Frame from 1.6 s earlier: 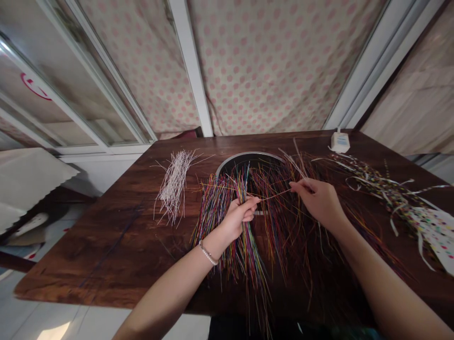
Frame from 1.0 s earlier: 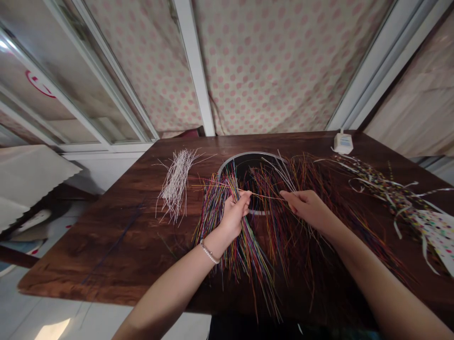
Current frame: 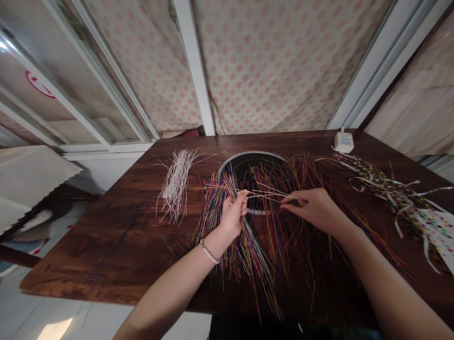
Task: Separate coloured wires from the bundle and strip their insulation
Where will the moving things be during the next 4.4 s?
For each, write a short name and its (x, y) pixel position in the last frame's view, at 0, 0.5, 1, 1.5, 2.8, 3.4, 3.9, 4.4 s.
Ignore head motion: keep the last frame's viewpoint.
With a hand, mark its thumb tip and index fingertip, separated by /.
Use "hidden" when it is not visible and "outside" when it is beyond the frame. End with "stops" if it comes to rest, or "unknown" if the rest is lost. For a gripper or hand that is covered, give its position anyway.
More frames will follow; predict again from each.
small bunch of white wires: (291, 198) (312, 183) (300, 191) (302, 191) (277, 200) (273, 200) stops
orange and white twisted wire: (250, 194) (257, 195) (253, 194) (252, 194) (253, 202) stops
left hand: (248, 193)/(248, 195) (256, 196)/(252, 201) (252, 194)/(249, 197) (250, 194)/(249, 196) (269, 208)/(266, 214) (266, 207)/(266, 211) stops
right hand: (283, 205)/(282, 204) (294, 187)/(293, 190) (282, 207)/(280, 212) (288, 202)/(290, 211) (269, 213)/(270, 216) (270, 212)/(268, 217) (271, 216)/(271, 220) (273, 221)/(273, 223)

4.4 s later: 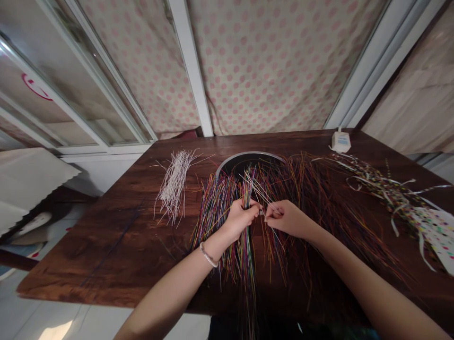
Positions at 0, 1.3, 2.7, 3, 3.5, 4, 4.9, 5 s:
small bunch of white wires: (268, 201) (288, 193) (311, 186) (313, 190) (317, 189) (329, 195) (357, 193) (331, 197)
orange and white twisted wire: (250, 202) (254, 196) (248, 196) (250, 196) (254, 191) (248, 189) hidden hidden
left hand: (262, 208)/(261, 210) (248, 194)/(249, 198) (243, 192)/(239, 196) (244, 193)/(241, 197) (248, 194)/(249, 195) (243, 190)/(243, 193) (247, 192)/(248, 197) (247, 192)/(250, 196)
right hand: (270, 221)/(270, 223) (279, 196)/(277, 202) (290, 187)/(287, 185) (290, 195)/(291, 198) (305, 181)/(303, 188) (302, 190)/(300, 192) (350, 167)/(356, 173) (321, 176)/(324, 182)

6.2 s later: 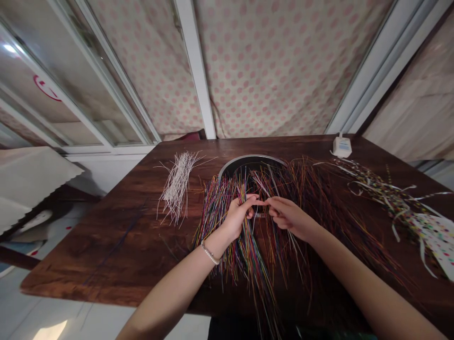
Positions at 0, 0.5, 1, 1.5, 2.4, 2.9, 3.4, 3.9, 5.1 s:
bundle of multicoloured wires: (248, 233) (251, 234) (251, 232) (253, 231) (267, 229) (262, 228) (259, 228) (258, 228) (255, 227)
small bunch of white wires: (277, 208) (276, 205) (268, 212) (260, 219) (277, 209) (284, 210) (289, 210) (285, 209) (280, 210)
left hand: (256, 198)/(259, 196) (259, 203)/(264, 201) (248, 196)/(252, 195) (248, 193)/(251, 191) (275, 221)/(273, 207) (269, 221)/(270, 200) (269, 213)/(268, 199) (269, 213)/(269, 195) (264, 212)/(267, 195)
right hand: (269, 201)/(266, 206) (267, 197)/(267, 201) (264, 213)/(258, 216) (248, 232)/(257, 235) (260, 205)/(260, 207) (268, 203)/(267, 208) (267, 204)/(268, 208) (266, 204)/(266, 206) (262, 208)/(261, 210)

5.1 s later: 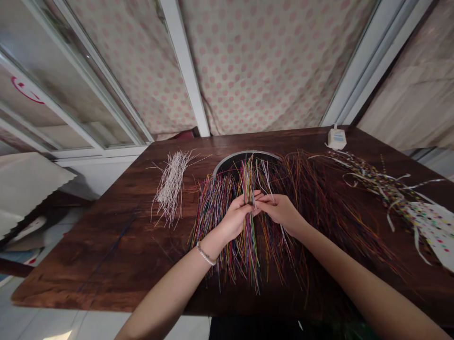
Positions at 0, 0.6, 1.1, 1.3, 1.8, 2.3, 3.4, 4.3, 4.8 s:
bundle of multicoloured wires: (250, 225) (249, 225) (250, 228) (249, 228) (245, 228) (244, 227) (245, 228) (241, 230) (241, 230)
small bunch of white wires: (275, 206) (278, 206) (298, 196) (301, 196) (272, 207) (272, 208) (276, 205) (286, 207) (288, 207)
blue and white twisted wire: hidden (262, 198) (288, 179) (290, 178) (253, 203) (252, 202) (257, 201) (247, 190) (250, 194)
left hand: (258, 209)/(261, 192) (254, 202)/(255, 191) (263, 210)/(261, 199) (261, 208)/(260, 200) (256, 200)/(256, 201) (253, 197)/(252, 201) (256, 200)/(257, 204) (240, 190)/(244, 187) (242, 191)/(244, 189)
right hand: (256, 205)/(256, 207) (261, 201)/(264, 206) (285, 181)/(291, 186) (288, 179)/(294, 185) (257, 212)/(260, 215) (256, 218)/(258, 221) (260, 204)/(260, 208) (274, 204)/(280, 208) (273, 207)/(279, 211)

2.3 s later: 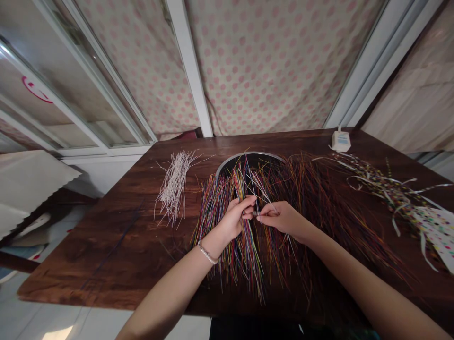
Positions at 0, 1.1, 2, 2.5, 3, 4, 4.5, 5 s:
small bunch of white wires: (275, 210) (279, 207) (290, 208) (291, 209) (295, 205) (307, 201) (319, 194) (299, 200)
blue and white twisted wire: (255, 203) (260, 202) (251, 192) (253, 195) (258, 187) (256, 193) (252, 189) (252, 193)
left hand: (256, 199)/(255, 203) (259, 201)/(260, 205) (243, 191)/(247, 188) (245, 192)/(247, 190) (246, 193)/(244, 195) (246, 194)/(244, 197) (241, 191)/(241, 195) (244, 192)/(245, 195)
right hand: (259, 219)/(261, 222) (263, 206)/(263, 210) (277, 206)/(283, 210) (276, 209)/(282, 212) (285, 191)/(283, 196) (289, 192)/(289, 199) (311, 173)/(306, 178) (278, 195)/(282, 201)

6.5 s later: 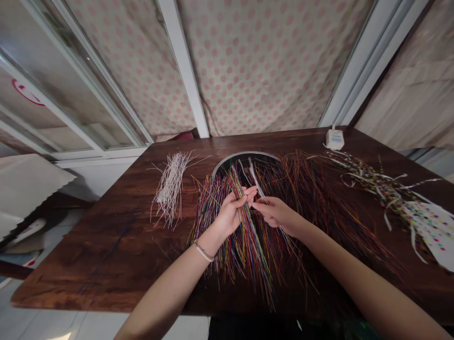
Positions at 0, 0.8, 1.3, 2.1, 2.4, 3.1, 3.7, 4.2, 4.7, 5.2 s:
bundle of multicoloured wires: (248, 227) (251, 229) (259, 223) (254, 223) (253, 224) (239, 224) (247, 219) (249, 222) (239, 223) (241, 224)
small bunch of white wires: (265, 202) (253, 207) (265, 204) (273, 205) (272, 203) (279, 195) (281, 197) (277, 199) (291, 194) (293, 197)
green and white twisted wire: hidden hidden hidden hidden hidden hidden hidden (257, 202) (271, 206) (272, 204)
left hand: (249, 199)/(246, 190) (253, 199)/(251, 190) (257, 205)/(252, 189) (258, 217)/(262, 193) (259, 208)/(259, 198) (243, 197)/(243, 192) (255, 198)/(256, 198) (261, 202)/(261, 202) (245, 193)/(245, 197) (254, 200)/(240, 180)
right hand: (254, 205)/(257, 208) (244, 224)/(258, 226) (252, 204)/(255, 209) (257, 202)/(256, 205) (258, 203)/(257, 204) (272, 200)/(273, 202) (264, 196)/(266, 197) (261, 197)/(262, 201) (271, 193)/(273, 199) (275, 189)/(280, 194)

